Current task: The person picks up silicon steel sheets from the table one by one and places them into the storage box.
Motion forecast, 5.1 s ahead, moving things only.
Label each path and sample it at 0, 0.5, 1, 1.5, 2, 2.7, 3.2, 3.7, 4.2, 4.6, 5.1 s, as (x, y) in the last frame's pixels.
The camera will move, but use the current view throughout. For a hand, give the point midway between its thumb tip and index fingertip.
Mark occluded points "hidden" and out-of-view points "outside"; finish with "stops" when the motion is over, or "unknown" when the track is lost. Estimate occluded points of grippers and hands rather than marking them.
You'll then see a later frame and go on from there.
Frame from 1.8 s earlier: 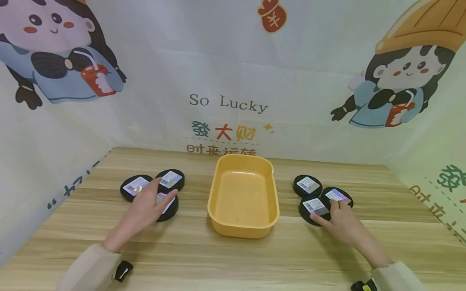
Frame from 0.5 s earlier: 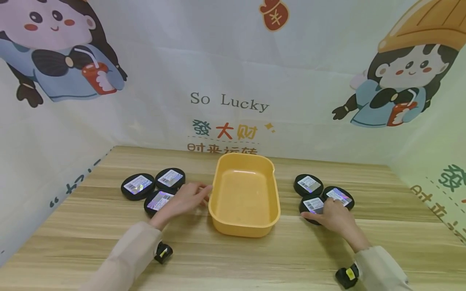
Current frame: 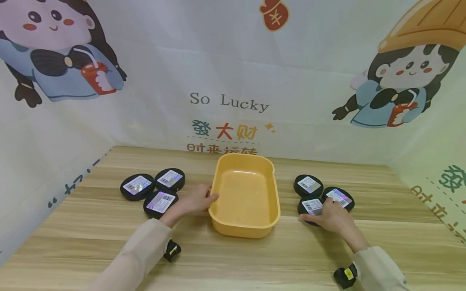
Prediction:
black round disc with label: (313, 209) (311, 208) (310, 209) (305, 197) (291, 184) (265, 175) (251, 174) (249, 176) (249, 181) (248, 184) (247, 185)
left hand: (214, 191) (212, 194) (213, 196) (215, 197) (216, 193) (214, 197) (212, 198) stops
right hand: (304, 208) (303, 208) (302, 209) (298, 195) (282, 183) (258, 174) (246, 172) (244, 175) (243, 181) (243, 184) (242, 185)

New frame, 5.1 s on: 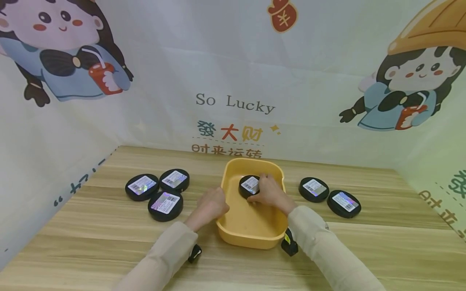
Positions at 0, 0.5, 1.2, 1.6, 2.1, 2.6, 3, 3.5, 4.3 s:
right hand: (247, 187) (248, 186) (253, 176) (273, 172) (298, 180) (318, 186) (327, 188) (332, 192) (335, 202)

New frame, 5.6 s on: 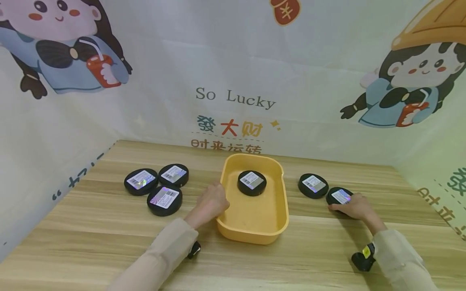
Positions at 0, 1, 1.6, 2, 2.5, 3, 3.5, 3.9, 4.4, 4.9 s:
black round disc with label: (341, 200) (343, 195) (334, 189) (324, 187) (310, 184) (294, 179) (279, 174) (270, 172) (264, 172) (260, 172)
right hand: (328, 200) (332, 196) (322, 186) (313, 184) (300, 181) (285, 177) (271, 172) (262, 171) (257, 170) (254, 169)

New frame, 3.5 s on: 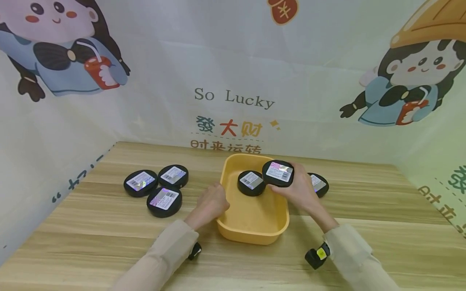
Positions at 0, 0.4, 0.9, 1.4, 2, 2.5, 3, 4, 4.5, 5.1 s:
black round disc with label: (278, 174) (269, 172) (263, 172) (260, 172) (255, 173) (253, 176) stops
right hand: (270, 172) (262, 171) (257, 170) (254, 170) (249, 171) (246, 175) (246, 175) (246, 175) (247, 173) (256, 164)

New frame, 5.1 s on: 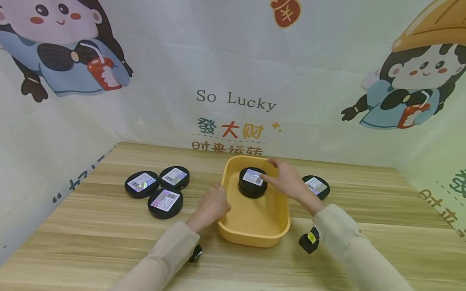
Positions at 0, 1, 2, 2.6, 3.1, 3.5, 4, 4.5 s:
right hand: (257, 166) (294, 163) (311, 172) (313, 177) (310, 181) (306, 186) stops

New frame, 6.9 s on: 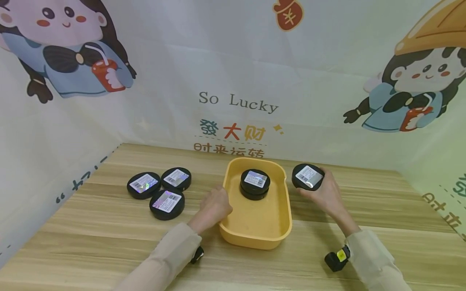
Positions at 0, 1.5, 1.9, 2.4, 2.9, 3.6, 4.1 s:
black round disc with label: (308, 177) hidden (270, 170) (263, 172) (261, 175) (258, 176) (257, 176)

